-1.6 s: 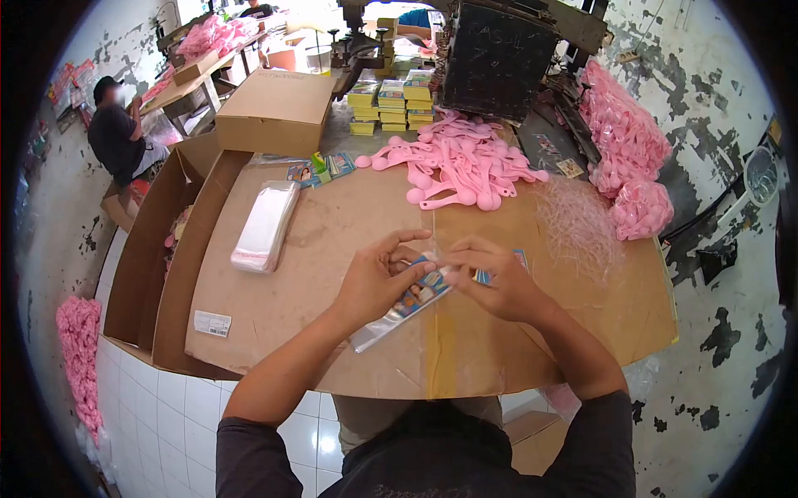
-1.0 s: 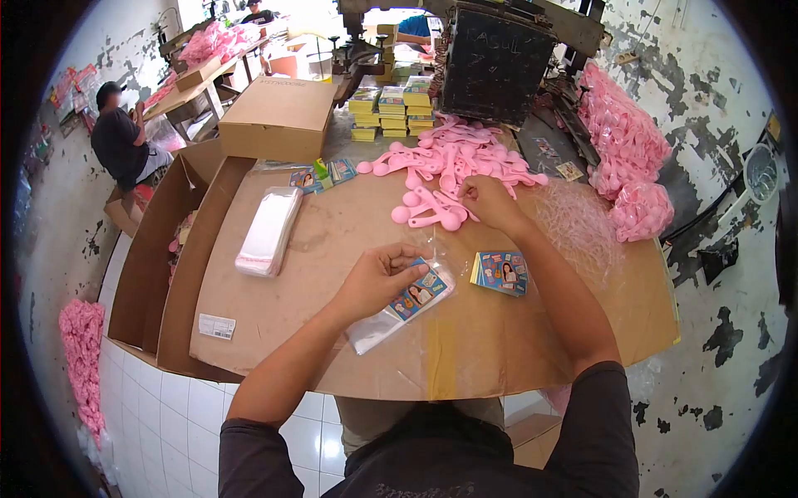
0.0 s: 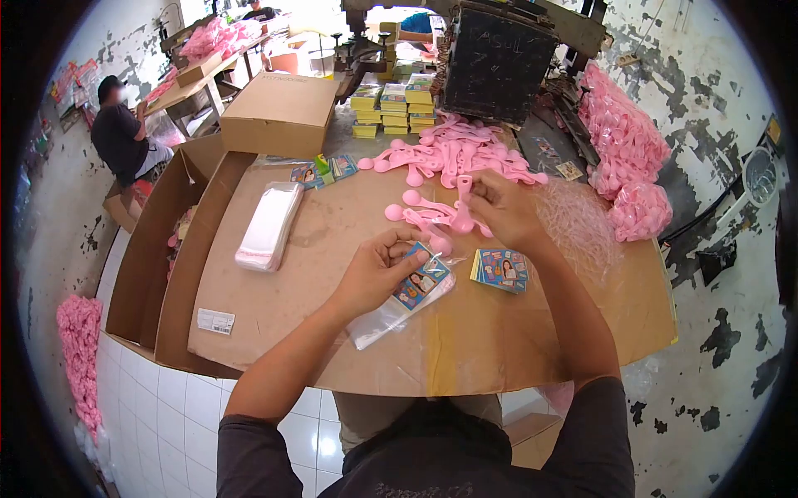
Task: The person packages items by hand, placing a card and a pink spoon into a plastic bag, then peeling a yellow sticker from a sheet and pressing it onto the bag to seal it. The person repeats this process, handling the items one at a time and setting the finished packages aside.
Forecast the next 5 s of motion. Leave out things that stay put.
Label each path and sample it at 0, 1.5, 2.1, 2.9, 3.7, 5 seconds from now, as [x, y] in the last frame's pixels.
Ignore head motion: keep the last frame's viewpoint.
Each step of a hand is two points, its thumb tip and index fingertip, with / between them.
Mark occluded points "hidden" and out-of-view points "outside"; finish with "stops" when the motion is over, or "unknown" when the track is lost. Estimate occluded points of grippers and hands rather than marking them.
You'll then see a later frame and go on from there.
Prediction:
clear plastic bag: [421, 276] [442, 271] [434, 291] [435, 283] [450, 284] [180, 169]
blue picture card with yellow back: [420, 278] [444, 279] [435, 298] [434, 288] [450, 284] [180, 172]
pink plastic spoon: [464, 207] [442, 253] [437, 286] [431, 321] [445, 317] [183, 140]
left hand: [425, 256]/[429, 241] [431, 263]/[437, 237] [435, 274]/[435, 239] [423, 249]/[425, 228] [423, 263]/[436, 248] [267, 175]/[275, 162]
right hand: [467, 200]/[460, 183] [452, 244]/[453, 234] [447, 239]/[449, 230] [510, 251]/[506, 223] [469, 256]/[461, 251] [505, 249]/[500, 226]

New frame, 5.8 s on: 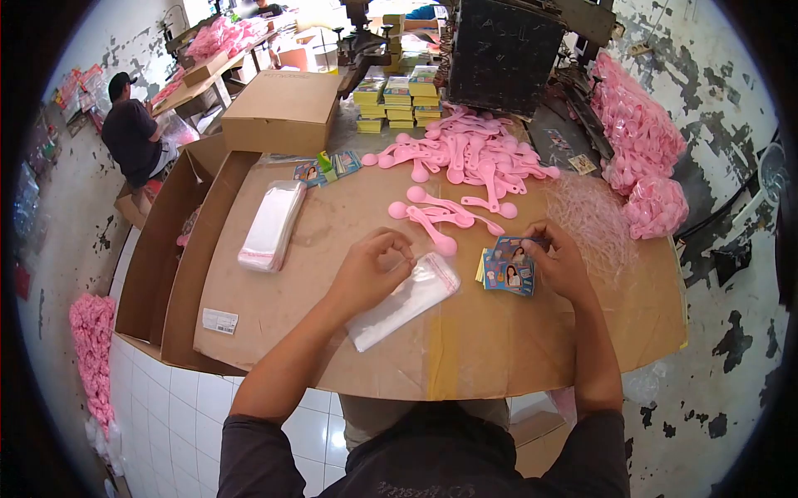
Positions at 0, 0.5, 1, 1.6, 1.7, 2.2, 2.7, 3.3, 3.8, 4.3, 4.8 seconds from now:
clear plastic bag: [403, 300] [412, 300] [407, 306] [416, 283] [415, 283] [426, 293] [422, 312] [416, 306] [439, 269] [440, 311] [444, 304]
blue picture card with yellow back: [514, 255] [489, 256] [454, 272] [416, 281] [415, 280] [426, 294] [422, 315] [412, 316] [425, 317] [439, 319] [444, 311]
pink plastic spoon: [481, 222] [481, 222] [472, 220] [462, 218] [462, 220] [479, 227] [462, 252] [408, 318] [448, 264] [425, 350] [433, 343]
left hand: [411, 259]/[408, 253] [436, 277]/[437, 249] [441, 281]/[444, 252] [420, 257]/[423, 239] [418, 253]/[421, 239] [429, 265]/[437, 248] [433, 277]/[447, 267] [434, 283]/[450, 276] [431, 296]/[443, 254] [434, 280]/[440, 252] [438, 284]/[443, 248]
right hand: [523, 247]/[524, 237] [501, 251]/[500, 238] [470, 261]/[467, 245] [470, 218]/[464, 202] [471, 220]/[464, 202] [485, 229]/[490, 212] [463, 258]/[463, 240] [468, 264]/[432, 219] [462, 260]/[463, 249] [454, 260]/[446, 241] [513, 209]/[514, 212]

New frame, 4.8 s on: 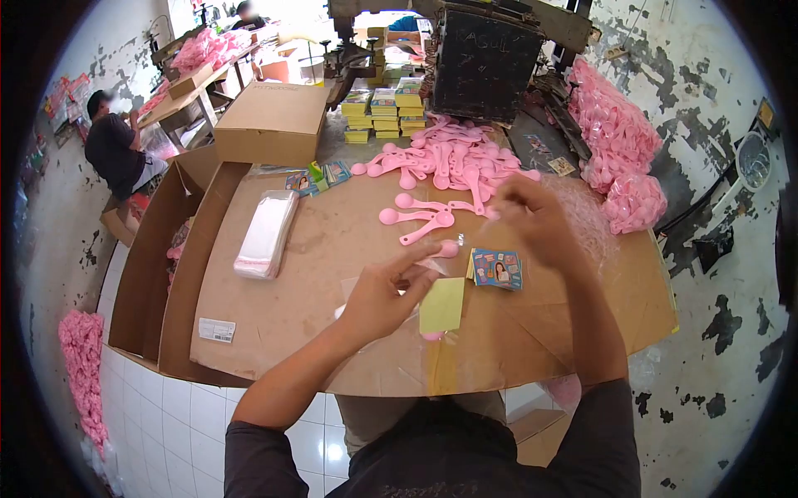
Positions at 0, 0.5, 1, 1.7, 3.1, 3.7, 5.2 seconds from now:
pink plastic spoon: [433, 335] [432, 323] [443, 320] [444, 326] hidden hidden hidden
blue picture card with yellow back: [497, 268] [497, 268] hidden hidden [496, 263] [480, 254] [475, 250]
left hand: [434, 280]/[436, 246] [429, 263]/[434, 241] [432, 269]/[439, 257] [426, 272]/[436, 261] [414, 280]/[408, 253] [405, 275]/[396, 267] [429, 276]/[429, 258]
right hand: [500, 206]/[501, 210] [548, 226]/[544, 207] [461, 264]/[451, 254] [471, 266]/[460, 262] [502, 257]/[500, 245] [491, 261]/[489, 242] [493, 256]/[500, 229]

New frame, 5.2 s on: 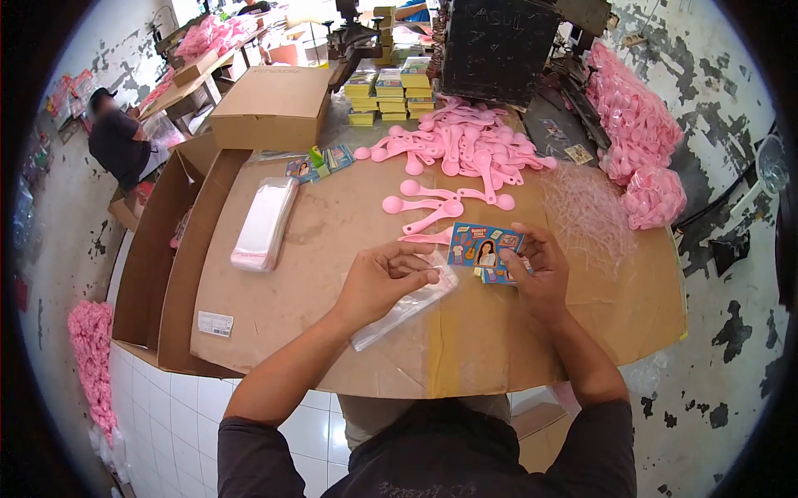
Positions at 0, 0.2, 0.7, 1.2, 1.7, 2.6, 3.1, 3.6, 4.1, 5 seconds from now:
clear plastic bag: [407, 299] [401, 303] [433, 298] [415, 272] [416, 273] [421, 290] [443, 272] [436, 290] [438, 297] [431, 286]
blue picture card with yellow back: [484, 247] [468, 271] [436, 302] [410, 279] [411, 277] [424, 292] [447, 296] [437, 294] [439, 303] [432, 293]
pink plastic spoon: [429, 237] [429, 237] [429, 237] hidden hidden [417, 289] [424, 302] [433, 316] hidden hidden
left hand: [432, 274]/[433, 254] [434, 273]/[434, 252] [442, 291]/[448, 261] [416, 252]/[417, 226] [413, 251]/[416, 228] [425, 261]/[436, 244] [419, 274]/[431, 234] [426, 264]/[440, 257] [429, 260]/[439, 236] [416, 255]/[420, 228]
right hand: [503, 253]/[512, 224] [494, 266]/[492, 243] [467, 285]/[465, 271] [449, 244]/[431, 227] [455, 241]/[438, 221] [461, 237]/[451, 208] [457, 254]/[448, 235] [443, 260]/[442, 244] [450, 231]/[442, 208] [596, 198]/[593, 187]

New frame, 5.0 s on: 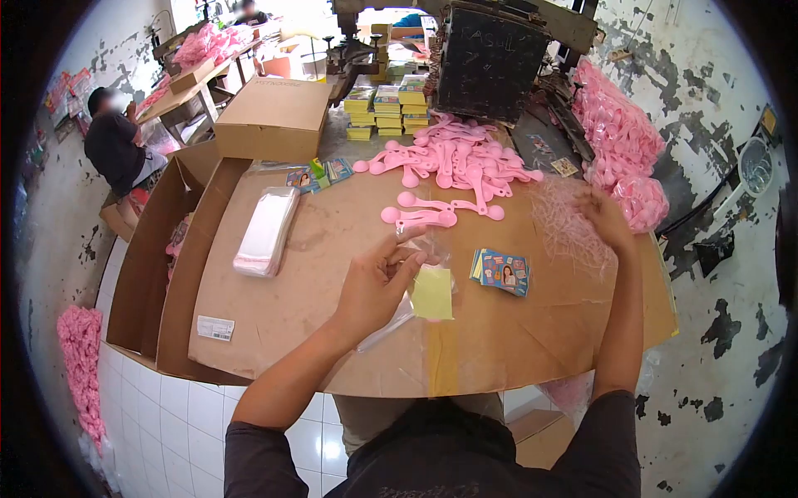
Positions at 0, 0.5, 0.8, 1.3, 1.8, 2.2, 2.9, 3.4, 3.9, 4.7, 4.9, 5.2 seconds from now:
clear plastic bag: [433, 285] [438, 288] [445, 283] [450, 295] [450, 292] [441, 271] hidden hidden hidden hidden hidden hidden
blue picture card with yellow back: [433, 293] [438, 293] [445, 286] [450, 298] [450, 292] [441, 271] hidden hidden hidden hidden hidden hidden
pink plastic spoon: hidden [442, 319] [448, 314] [450, 326] [453, 324] [447, 304] hidden hidden hidden hidden hidden hidden
blue picture card with yellow back: [505, 270] [505, 270] [505, 270] [505, 270] [505, 270] [505, 270] [505, 270] [490, 266] [493, 263] [462, 237] [465, 231] [460, 253]
left hand: [418, 257]/[421, 234] [426, 256]/[431, 240] [430, 264]/[437, 251] [430, 274]/[439, 263] [432, 273]/[442, 260] [434, 271]/[436, 253] [417, 279]/[398, 226] [414, 270]/[405, 251] [411, 272]/[408, 262] [411, 257]/[410, 236] [420, 266]/[417, 243] [424, 271]/[426, 249]
right hand: [581, 206]/[578, 196] [457, 284]/[448, 259] [462, 269]/[451, 255] [471, 266]/[460, 260] [472, 270]/[460, 256] [465, 276]/[453, 253] [510, 304]/[509, 241] [495, 294]/[492, 249] [510, 258]/[508, 245] [475, 232]/[468, 220] [484, 226]/[476, 211] [477, 240]/[469, 226]

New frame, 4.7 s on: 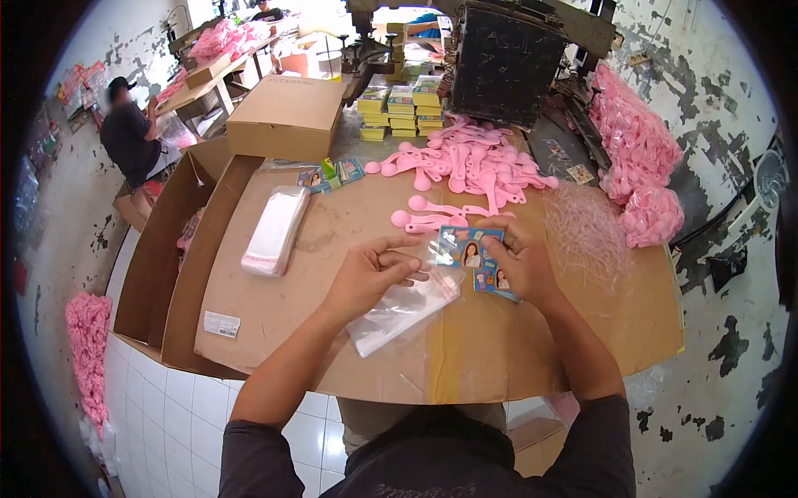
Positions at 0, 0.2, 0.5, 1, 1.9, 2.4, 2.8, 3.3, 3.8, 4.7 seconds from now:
clear plastic bag: [401, 293] [406, 300] [407, 304] [422, 288] [422, 288] [426, 297] [421, 313] [453, 275] [434, 289] [445, 315]
blue picture card with yellow back: [470, 247] [473, 240] [466, 263] [436, 276] [421, 289] [425, 298] [421, 316] [427, 309] [434, 302] [445, 323]
pink plastic spoon: [436, 223] [436, 223] [436, 223] [436, 223] [459, 210] [436, 266] [414, 324] [466, 281] hidden hidden
left hand: [417, 264]/[418, 242] [426, 273]/[425, 250] [430, 279]/[434, 257] [430, 278]/[433, 252] [427, 273]/[428, 252] [429, 272]/[439, 257] [434, 284]/[447, 269] [431, 298]/[440, 247] [433, 279]/[434, 236] [439, 290]/[441, 252]
right hand: [484, 241]/[478, 228] [493, 235]/[486, 220] [486, 249]/[478, 235] [466, 269]/[459, 253] [459, 222]/[461, 175] [455, 239]/[449, 216] [449, 277]/[435, 267] [472, 258]/[465, 247] [458, 270]/[451, 235] [449, 274]/[448, 254]

